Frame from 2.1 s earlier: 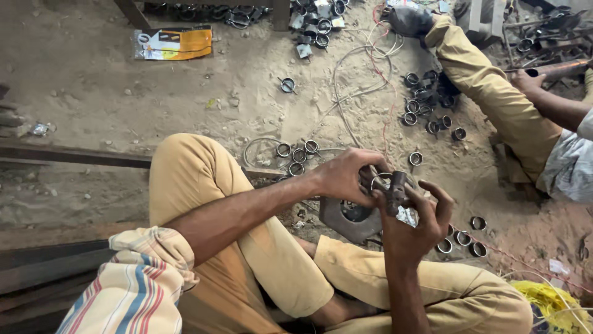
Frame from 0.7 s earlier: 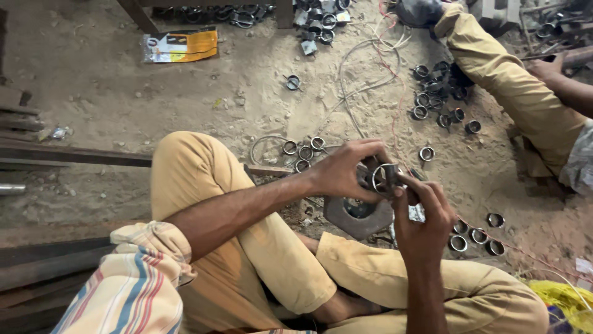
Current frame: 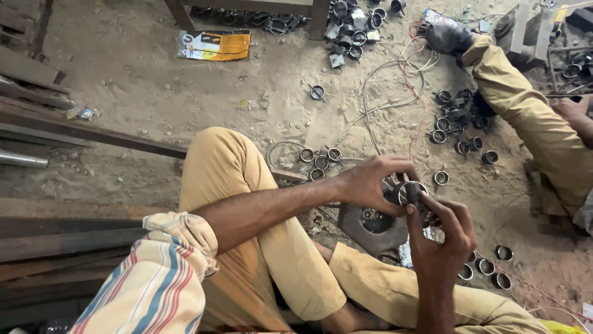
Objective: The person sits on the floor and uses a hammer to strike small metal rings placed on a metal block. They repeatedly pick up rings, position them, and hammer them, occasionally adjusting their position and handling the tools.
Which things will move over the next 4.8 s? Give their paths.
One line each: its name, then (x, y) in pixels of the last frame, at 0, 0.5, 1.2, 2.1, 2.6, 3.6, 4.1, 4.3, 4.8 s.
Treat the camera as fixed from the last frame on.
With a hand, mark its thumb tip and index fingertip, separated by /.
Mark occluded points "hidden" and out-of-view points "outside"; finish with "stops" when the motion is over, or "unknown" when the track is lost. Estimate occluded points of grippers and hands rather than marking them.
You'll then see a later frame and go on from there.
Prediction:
ball-peen hammer: (419, 202) (416, 206) (424, 207) (407, 208) (418, 207) stops
small metal ring with pin: (410, 193) (388, 197) (389, 198) (387, 197) (386, 197) (396, 197) stops
left hand: (407, 214)/(414, 183) (376, 211)/(395, 186) (376, 210)/(389, 185) (375, 211)/(386, 185) (374, 211)/(387, 185) (393, 217)/(398, 186) (401, 217)/(417, 184) (402, 218)/(416, 182) (404, 219)/(421, 175)
right hand: (411, 207)/(425, 191) (408, 209)/(420, 191) (413, 207)/(431, 187) (407, 213)/(410, 194) (412, 210)/(420, 189) (400, 210)/(419, 189) (403, 208)/(419, 190) (402, 210)/(419, 187) (402, 210)/(433, 180)

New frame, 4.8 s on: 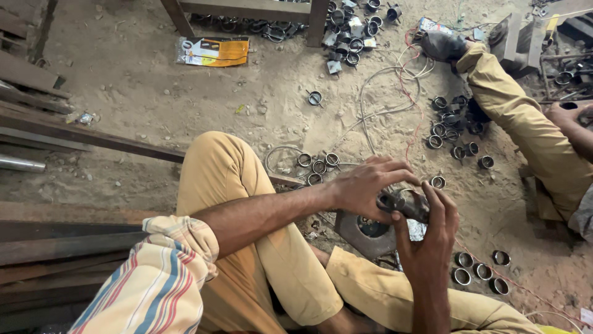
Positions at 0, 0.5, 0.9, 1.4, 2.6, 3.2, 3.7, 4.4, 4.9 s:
small metal ring with pin: (393, 199) (385, 205) (387, 206) (387, 204) (387, 202) (399, 197) (407, 198) stops
left hand: (399, 223)/(416, 180) (376, 219)/(395, 203) (375, 223)/(397, 202) (387, 225)/(411, 188) (375, 214)/(392, 191) (399, 221)/(416, 183) stops
right hand: (398, 214)/(428, 184) (400, 213)/(420, 190) (400, 212)/(418, 190) (401, 212)/(417, 191) (401, 211)/(417, 190) (400, 211)/(420, 186) (412, 207)/(417, 192) (417, 209)/(418, 192) (417, 209)/(419, 191)

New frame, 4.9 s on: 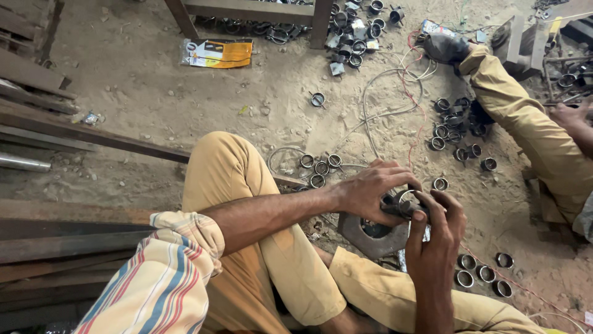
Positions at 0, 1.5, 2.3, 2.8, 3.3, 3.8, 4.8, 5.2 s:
small metal ring with pin: (407, 199) (407, 200) (406, 202) (407, 202) (403, 201) (395, 202) (387, 204) (386, 203)
left hand: (403, 223)/(418, 188) (403, 222)/(419, 186) (402, 222)/(419, 189) (397, 221)/(419, 189) (398, 222)/(420, 190) (389, 221)/(401, 189) (373, 216)/(391, 190) (377, 218)/(389, 190)
right hand: (419, 210)/(421, 192) (409, 212)/(418, 190) (404, 213)/(416, 195) (399, 215)/(416, 195) (398, 215)/(416, 194) (399, 215)/(415, 194) (404, 213)/(415, 194) (413, 215)/(429, 186)

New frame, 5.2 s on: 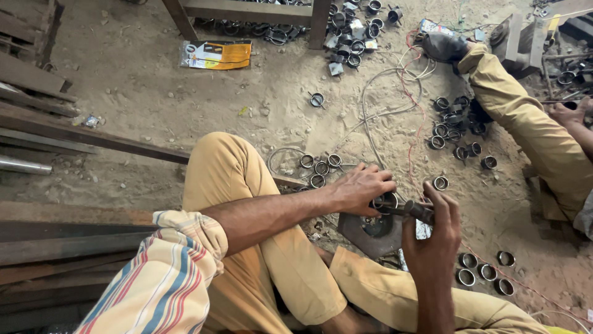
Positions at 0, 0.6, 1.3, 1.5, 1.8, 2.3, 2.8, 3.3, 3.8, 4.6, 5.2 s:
ball-peen hammer: (417, 211) (418, 219) (469, 244) (450, 230) (446, 223) (432, 215) (436, 220) (431, 226) (440, 209) (435, 211) (434, 212)
small metal ring with pin: (385, 202) (386, 204) (373, 153) (371, 147) (374, 158) (371, 152) (378, 154) (380, 165) (382, 175) (385, 183) (384, 182)
left hand: (376, 217)/(389, 189) (375, 216)/(388, 192) (384, 165)/(374, 146) (377, 152)/(369, 144) (371, 140)/(380, 146) (373, 144)/(376, 138) (386, 152)/(385, 141) (393, 165)/(395, 162) (394, 185)/(397, 176) (397, 193)/(402, 185) (394, 194)/(399, 183)
right hand: (412, 213)/(427, 184) (411, 216)/(423, 199) (474, 245)/(503, 240) (450, 222)/(469, 215) (443, 214)/(491, 206) (412, 201)/(407, 197) (422, 206)/(420, 206) (426, 212)/(441, 206) (435, 211)/(438, 200) (430, 210)/(433, 197) (429, 211)/(433, 199)

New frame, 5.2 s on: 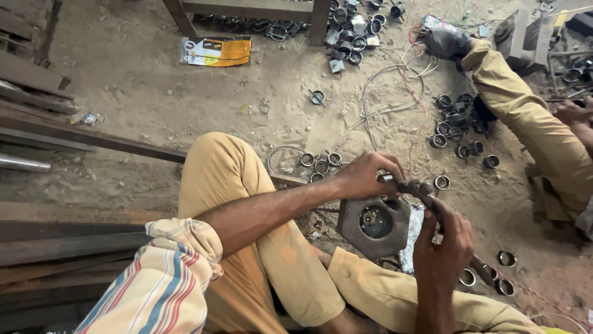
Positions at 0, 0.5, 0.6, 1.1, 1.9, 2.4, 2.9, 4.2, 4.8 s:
ball-peen hammer: (437, 212) (442, 212) (435, 208) (440, 211) (444, 209) (442, 209) (443, 209) (462, 219) (455, 218)
left hand: (397, 193)/(402, 183) (400, 193)/(400, 182) (397, 192)/(401, 182) (400, 192)/(400, 182) (400, 178)/(408, 172) (397, 168)/(402, 164) (397, 184)/(388, 176) (394, 188)/(395, 180) (393, 188)/(391, 180)
right hand: (431, 211)/(436, 199) (438, 213)/(441, 199) (432, 211)/(436, 200) (435, 211)/(438, 198) (440, 211)/(444, 200) (438, 210)/(444, 200) (438, 211)/(444, 199) (460, 215)/(469, 210) (451, 214)/(460, 207)

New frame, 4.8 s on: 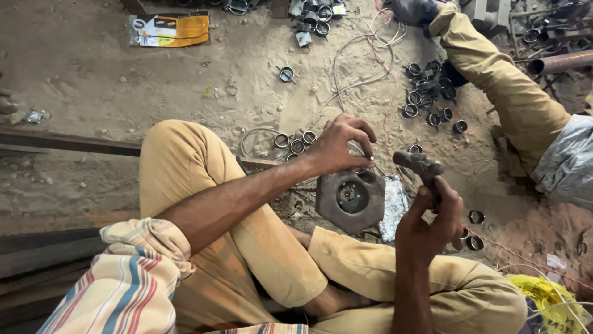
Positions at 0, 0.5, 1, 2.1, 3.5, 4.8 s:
ball-peen hammer: (432, 190) (428, 191) (422, 189) (427, 186) (398, 192) (401, 192)
small metal ring with pin: (359, 160) (359, 160) (360, 160) (360, 160) (377, 159) (375, 183)
left hand: (369, 165)/(367, 157) (371, 164)/(365, 156) (371, 163)/(368, 153) (369, 147)/(365, 142) (377, 143)/(378, 140) (370, 181)/(390, 159)
right hand: (427, 187)/(436, 179) (422, 185)/(429, 176) (416, 183)/(422, 172) (420, 181)/(427, 169) (398, 192)/(401, 176) (398, 192)/(408, 179)

